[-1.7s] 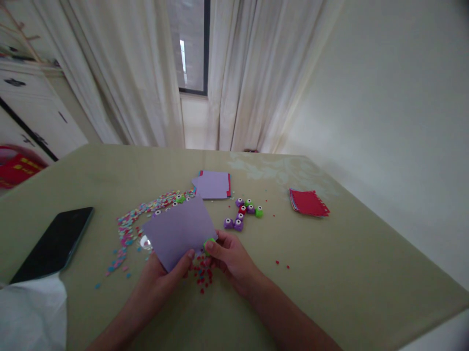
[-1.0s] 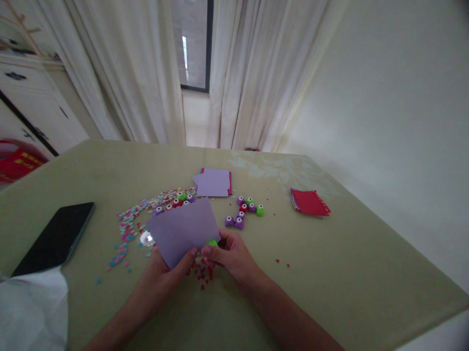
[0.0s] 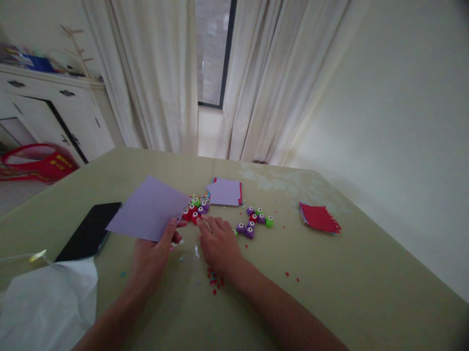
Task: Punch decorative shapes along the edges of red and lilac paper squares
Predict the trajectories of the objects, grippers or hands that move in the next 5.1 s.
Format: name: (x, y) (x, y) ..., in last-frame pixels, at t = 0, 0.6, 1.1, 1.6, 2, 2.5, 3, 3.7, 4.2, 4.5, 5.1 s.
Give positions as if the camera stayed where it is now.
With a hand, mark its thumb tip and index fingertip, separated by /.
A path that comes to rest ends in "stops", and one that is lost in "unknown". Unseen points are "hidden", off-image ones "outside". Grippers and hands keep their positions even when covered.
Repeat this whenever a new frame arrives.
lilac paper square with punched edges: (149, 210) (181, 216) (183, 221) (188, 224) (188, 223) (188, 223) (189, 223) (199, 229) (200, 228) (199, 231) (185, 217)
red craft punch: (196, 217) (213, 256) (215, 247) (220, 242) (219, 244) (219, 245) (219, 245) (222, 245) (224, 244) (222, 246) hidden
left hand: (179, 218)/(182, 223) (194, 232)/(183, 260) (201, 239)/(193, 259) (205, 243)/(197, 254) (206, 244)/(199, 254) (204, 243)/(198, 254) (204, 243)/(198, 255) (209, 248)/(201, 263) (209, 248)/(202, 261) (209, 248)/(202, 261) (192, 232)/(188, 249)
right hand: (202, 234)/(197, 218) (209, 269)/(208, 252) (211, 253)/(207, 244) (220, 246)/(217, 239) (218, 249)/(219, 239) (216, 255)/(219, 240) (216, 255)/(218, 240) (217, 248)/(213, 244) (220, 244)/(216, 246) (215, 250)/(215, 247) (218, 246)/(215, 240)

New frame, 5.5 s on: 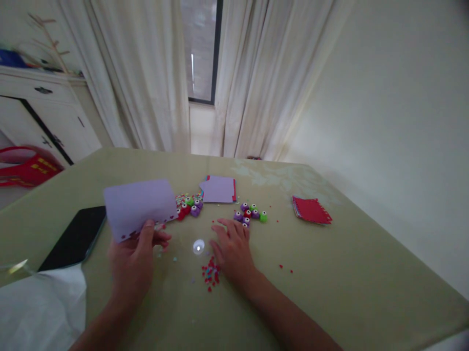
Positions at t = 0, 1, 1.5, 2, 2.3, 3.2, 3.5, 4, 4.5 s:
lilac paper square with punched edges: (141, 207) (180, 224) (185, 228) (186, 229) (184, 227) (193, 232) (192, 227) stops
purple craft punch: (195, 211) (215, 236) (218, 237) (219, 237) (216, 239) (213, 247) (213, 247) (209, 249) (210, 254)
left hand: (156, 221)/(161, 230) (196, 239)/(196, 244) (200, 243)/(199, 247) (202, 245)/(200, 250) (200, 244)/(199, 248) (206, 244)/(206, 251) (205, 246)/(202, 257) (204, 244)/(197, 265) (200, 241)/(197, 259)
right hand: (213, 240)/(212, 227) (212, 245)/(214, 231) (217, 247)/(220, 234) (218, 246)/(219, 234) (219, 248)/(214, 238) (212, 246)/(213, 247) (207, 252)/(207, 254) (207, 248)/(204, 253) (204, 258)/(202, 254)

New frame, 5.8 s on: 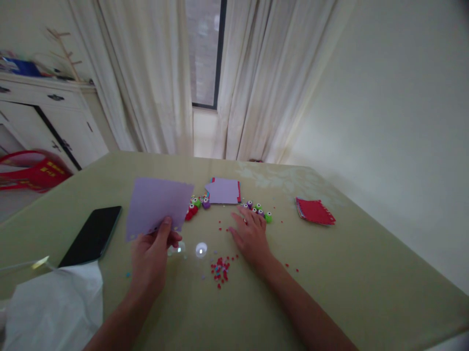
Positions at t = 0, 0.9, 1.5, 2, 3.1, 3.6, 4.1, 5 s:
lilac paper square with punched edges: (158, 206) (189, 217) (198, 223) (195, 221) (193, 232) (189, 233) (196, 231) (207, 228)
red craft punch: (189, 214) (226, 239) (226, 238) (227, 236) (228, 236) (225, 239) stops
left hand: (172, 218)/(176, 233) (203, 236)/(201, 246) (215, 242)/(211, 260) (212, 241)/(209, 255) (210, 249)/(205, 265) (205, 250)/(205, 253) unknown
right hand: (231, 226)/(231, 214) (221, 248)/(225, 238) (219, 251)/(225, 243) (219, 246)/(226, 240) (221, 247)/(222, 240) (217, 252)/(220, 245) (215, 250)/(215, 246) (220, 243)/(216, 253)

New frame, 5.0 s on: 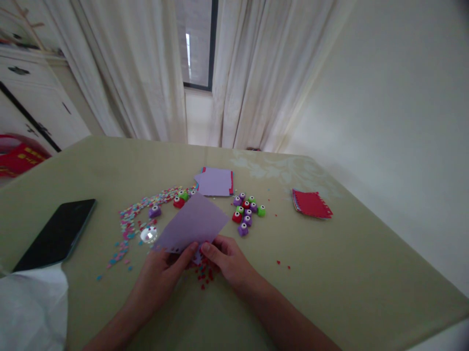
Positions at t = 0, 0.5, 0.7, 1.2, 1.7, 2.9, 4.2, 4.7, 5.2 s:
lilac paper square with punched edges: (192, 224) (192, 226) (190, 223) (186, 226) (190, 226) (187, 228) (181, 226) (205, 267) (165, 225)
red craft punch: (206, 246) (206, 247) (208, 244) (206, 244) (206, 245) (208, 249) (228, 229) (231, 225) (231, 225)
purple craft punch: (155, 212) (155, 212) (155, 212) (155, 212) (155, 212) (155, 212) (155, 212) (155, 212) (175, 224)
left hand: (198, 245)/(194, 261) (198, 243)/(194, 262) (196, 242)/(191, 260) (197, 242)/(198, 248) (198, 243)/(201, 244) (201, 248)/(198, 261) (193, 240)/(190, 268) (207, 266)/(212, 267) (186, 240)/(187, 256)
right hand: (202, 245)/(200, 253) (200, 248)/(199, 254) (202, 246)/(207, 246) (206, 241)/(205, 243) (203, 244)/(201, 247) (197, 254)/(196, 245) (226, 231)/(221, 229) (173, 223)/(166, 212) (194, 230)/(191, 220)

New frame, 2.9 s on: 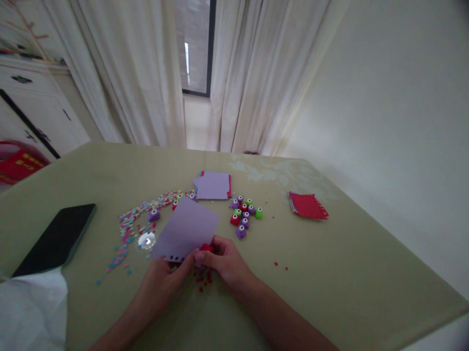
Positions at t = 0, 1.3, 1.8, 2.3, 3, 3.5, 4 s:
lilac paper square with punched edges: (185, 230) (180, 228) (203, 268) (164, 227) (180, 233) (182, 238) (184, 242)
red craft punch: (206, 251) (227, 232) (229, 227) stops
purple craft punch: (154, 215) (154, 215) (154, 215) (174, 227) (209, 246) (211, 247) (214, 246)
left hand: (199, 250)/(196, 263) (191, 242)/(189, 271) (205, 267)/(210, 268) (185, 242)/(186, 257) (194, 246)/(193, 255) unknown
right hand: (196, 256)/(194, 247) (224, 233)/(219, 231) (172, 227)/(165, 215) (192, 232)/(189, 223) (205, 250)/(206, 248) (205, 248)/(209, 245) (207, 247)/(209, 245)

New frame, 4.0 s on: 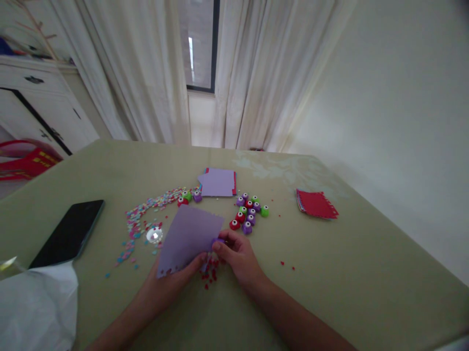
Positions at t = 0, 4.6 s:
lilac paper square with punched edges: (189, 238) (223, 246)
right hand: (211, 244)/(214, 242) (237, 250)/(236, 256)

